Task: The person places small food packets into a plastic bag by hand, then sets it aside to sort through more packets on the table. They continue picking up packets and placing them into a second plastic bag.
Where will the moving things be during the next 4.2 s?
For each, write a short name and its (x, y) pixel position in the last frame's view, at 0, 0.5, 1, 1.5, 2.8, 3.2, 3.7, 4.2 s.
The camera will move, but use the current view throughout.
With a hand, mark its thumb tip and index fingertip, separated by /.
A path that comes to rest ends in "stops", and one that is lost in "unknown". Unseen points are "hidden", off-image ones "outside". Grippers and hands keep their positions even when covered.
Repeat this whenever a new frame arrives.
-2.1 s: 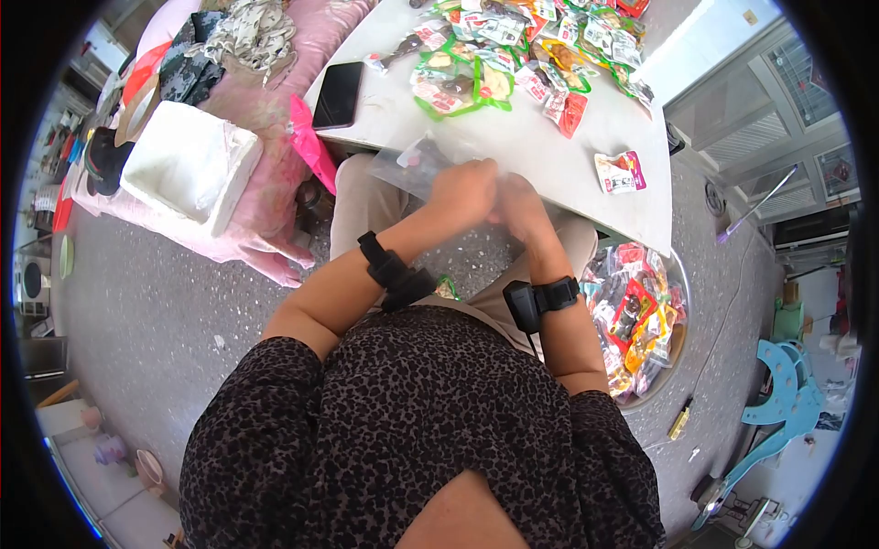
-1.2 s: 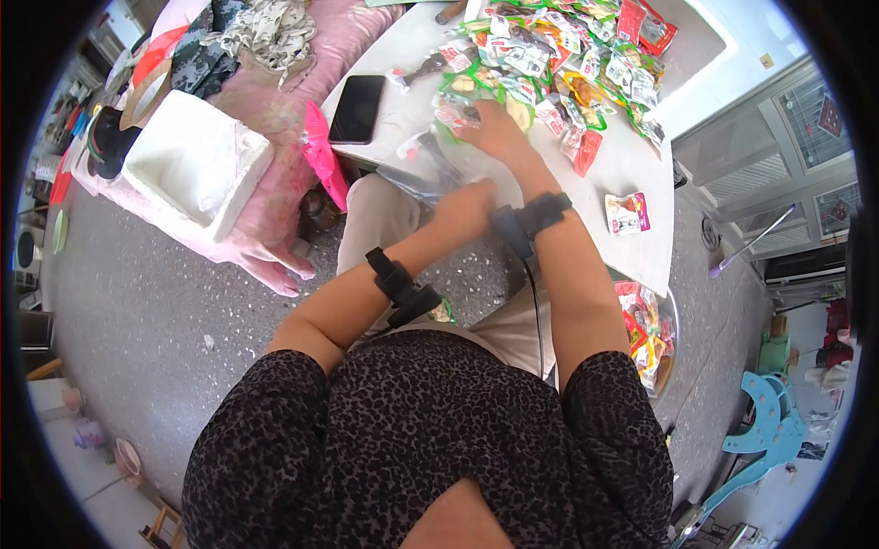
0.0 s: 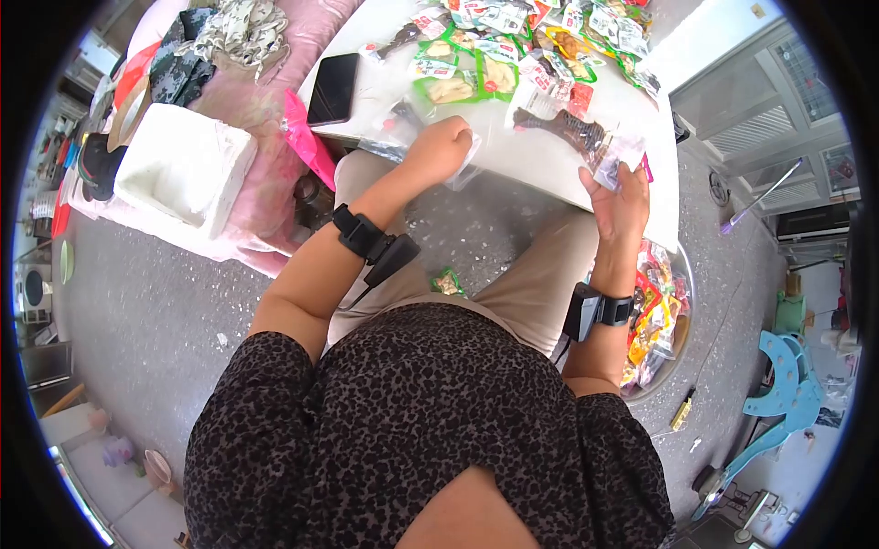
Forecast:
clear packet of dark duck leg: (574, 133) (536, 169) (452, 139) (430, 136) hidden hidden hidden hidden
clear packet of dark duck leg: (540, 71) (540, 71) (540, 71) (540, 71) (541, 61) (546, 58) (568, 165) (534, 162)
left hand: (467, 133)/(465, 137) (494, 147)/(482, 150) (497, 154)/(488, 156) (497, 156)/(490, 158) (490, 142)/(487, 146) (490, 140)/(482, 142) (491, 149)/(482, 152) (497, 154)/(487, 153)
right hand: (622, 164)/(621, 152) (575, 186)/(570, 172) (512, 161)/(505, 152) (487, 163)/(479, 163) (537, 77)/(541, 73) (593, 62)/(593, 60) (622, 182)/(619, 175) (579, 177)/(576, 170)

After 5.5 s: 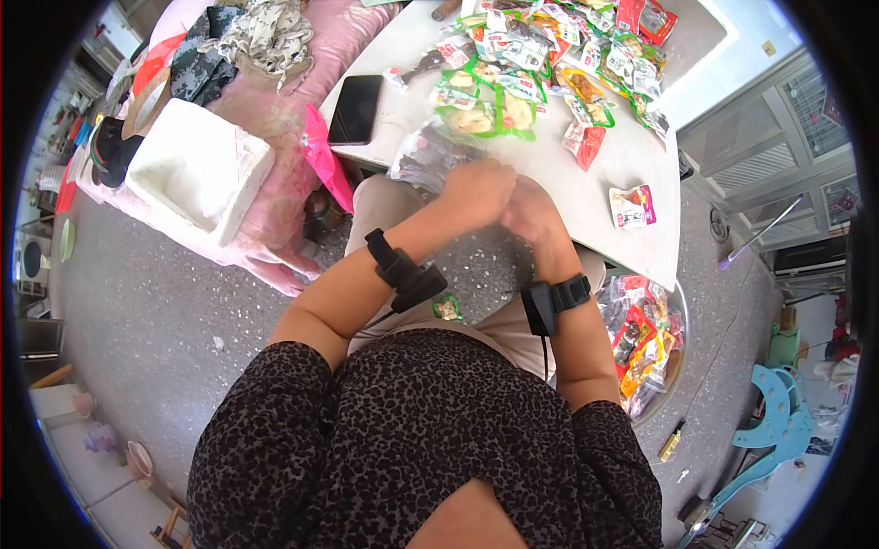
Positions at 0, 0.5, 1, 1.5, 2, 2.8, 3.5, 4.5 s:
clear zip bag for dark meat packets: (437, 158) (437, 151) (449, 151) (450, 151) (447, 147) (503, 180) (541, 207) (570, 304)
left hand: (508, 187)/(500, 184) (503, 195)/(499, 176) (488, 206)/(503, 189) (494, 202)/(501, 181) (478, 192)/(490, 178) (479, 119)/(496, 104) (537, 152)/(535, 162) (576, 257)/(578, 260)
right hand: (502, 187)/(496, 184) (514, 173)/(508, 172) (524, 184)/(522, 182) (503, 191)/(506, 180) (541, 166)/(552, 143) (575, 153)/(568, 155) (612, 212)/(607, 211) (591, 314)/(591, 314)

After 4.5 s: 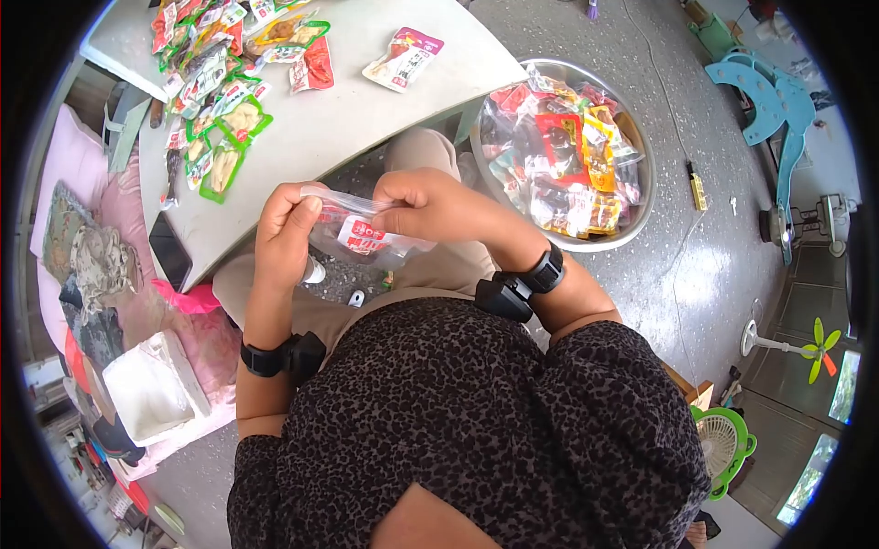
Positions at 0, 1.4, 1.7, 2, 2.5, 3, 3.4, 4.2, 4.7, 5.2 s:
clear zip bag for dark meat packets: (360, 231) (516, 148) (486, 149) stops
clear zip bag for green packets: hidden hidden hidden hidden (163, 372) (164, 370) (163, 372) (163, 392) (138, 373) (235, 280)
left hand: (309, 198)/(320, 194) (296, 256)/(301, 257) (281, 260)/(283, 260) (224, 292)/(226, 290) (161, 379)/(156, 383) (164, 389)/(164, 388) (159, 388)/(152, 376) (141, 394)/(141, 391) (104, 359)/(105, 356) (192, 254)/(187, 250)
right hand: (377, 223)/(386, 217) (510, 191)/(514, 194) (510, 160)/(511, 158) (424, 133)/(427, 126) (395, 168)/(393, 158) (394, 171)/(391, 162) (393, 172)/(389, 164) (391, 174)/(387, 166) (317, 194)/(316, 184) (233, 262)/(233, 262)

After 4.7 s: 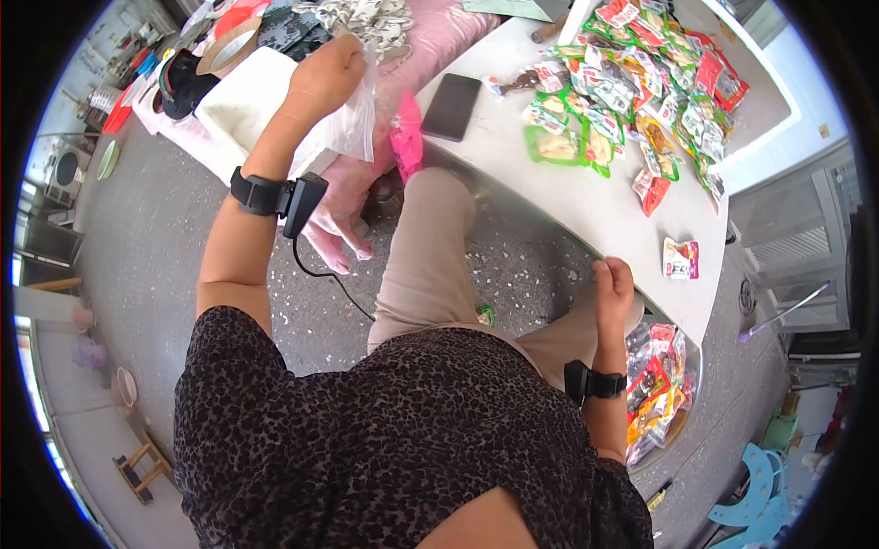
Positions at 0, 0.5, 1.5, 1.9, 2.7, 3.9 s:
clear zip bag for green packets: (350, 113) (525, 226) (547, 209) (548, 248) stops
left hand: (358, 58)/(354, 57) (551, 182)/(548, 172) (572, 240)/(567, 235) (570, 237)/(575, 241) (569, 245)/(569, 251) (565, 249)/(565, 253)
right hand: (601, 266)/(604, 260) (548, 223)/(540, 219) (565, 251)/(568, 243) (576, 255)/(574, 247) (565, 264)/(567, 255) (573, 261)/(567, 254)

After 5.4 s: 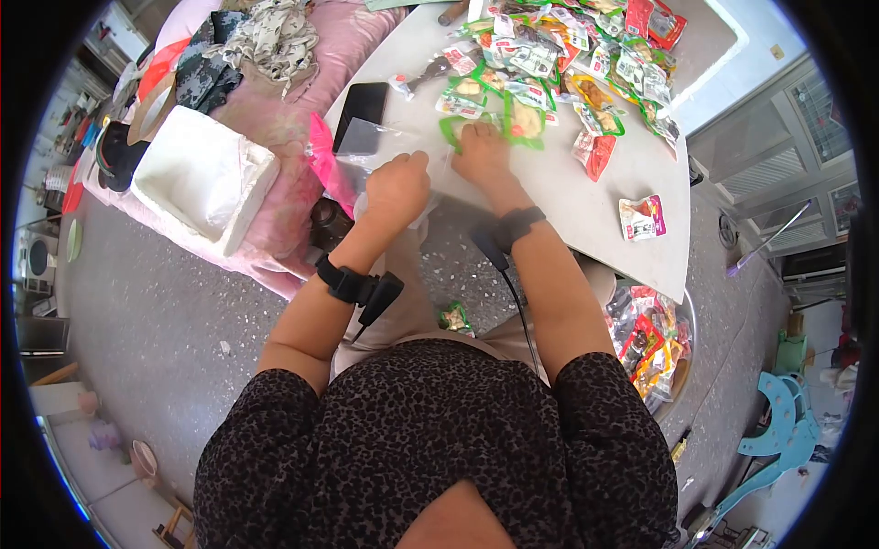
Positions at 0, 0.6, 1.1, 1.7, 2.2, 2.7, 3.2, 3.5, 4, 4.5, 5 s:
clear zip bag for green packets: (385, 162) (401, 160) (432, 163) (446, 171) (442, 179) (441, 180) (464, 177) (468, 175) (461, 160) stops
green-edged packet of pale food: (470, 130) (497, 190) (553, 182) (528, 208) (526, 211) (533, 218) (498, 186) (488, 171) (470, 154) stops
green-edged packet of pale food: (526, 117) (526, 117) (526, 117) (526, 117) (526, 117) (526, 117) (526, 117) (526, 117) (537, 145) (581, 157) (570, 186)
left hand: (420, 171)/(415, 170) (443, 169)/(440, 167) (481, 166)/(478, 165) (506, 180)/(500, 179) (506, 184)/(501, 184) (511, 184)/(503, 183) (522, 201)/(517, 201) (525, 212)/(522, 205) (508, 195)/(505, 194) (508, 191)/(503, 191) (521, 183)/(516, 181)
right hand: (453, 155)/(469, 135) (493, 204)/(505, 189) (572, 160)/(566, 159) (514, 169)/(524, 154) (543, 244)/(553, 233) (547, 231)/(547, 218) (530, 207)/(529, 204) (527, 198)/(525, 195) (543, 171)/(559, 155) (588, 172)/(589, 167) (560, 215)/(554, 207)

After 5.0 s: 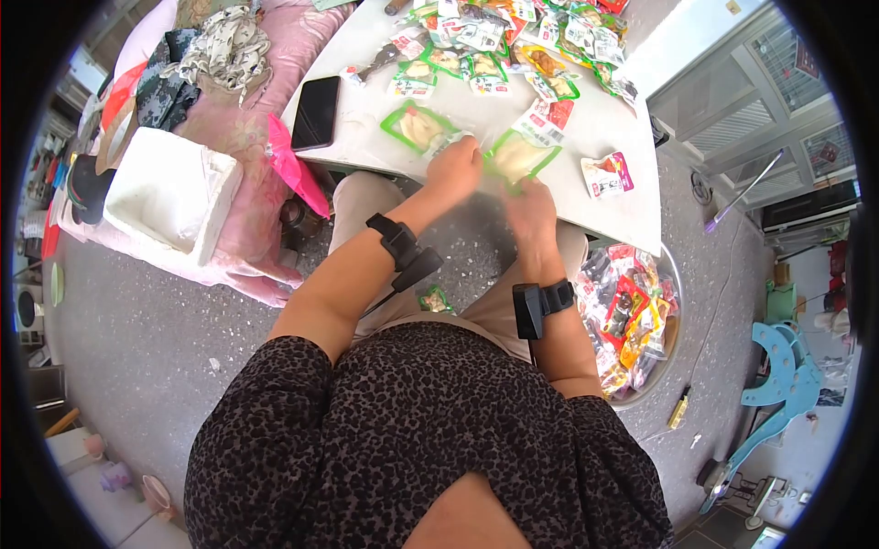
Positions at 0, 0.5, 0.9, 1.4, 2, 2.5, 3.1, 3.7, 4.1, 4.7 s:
green-edged packet of pale food: (422, 130) (421, 129) (421, 128) (421, 127) (420, 126) (419, 128) (407, 119) (413, 110) (421, 113) (421, 113)
green-edged packet of pale food: (526, 148) (504, 161) (509, 154) (495, 177) (515, 189) (476, 184) (429, 135) (411, 126) (415, 135) (415, 135)
left hand: (477, 152)/(472, 151) (465, 156)/(461, 155) (465, 157)/(461, 157) (465, 156)/(461, 156) (473, 151)/(467, 151) (475, 158)/(472, 159) (474, 152)/(470, 153) (476, 143)/(473, 139) (407, 42)/(403, 38) (412, 11)/(410, 9)
right hand: (520, 179)/(514, 172) (512, 175)/(506, 177) (542, 178)/(540, 148) (505, 199)/(504, 179) (516, 166)/(512, 163) (483, 167)/(477, 162) (474, 148)/(468, 146) (466, 138)/(453, 136) (508, 160)/(514, 147) (506, 163)/(513, 149)

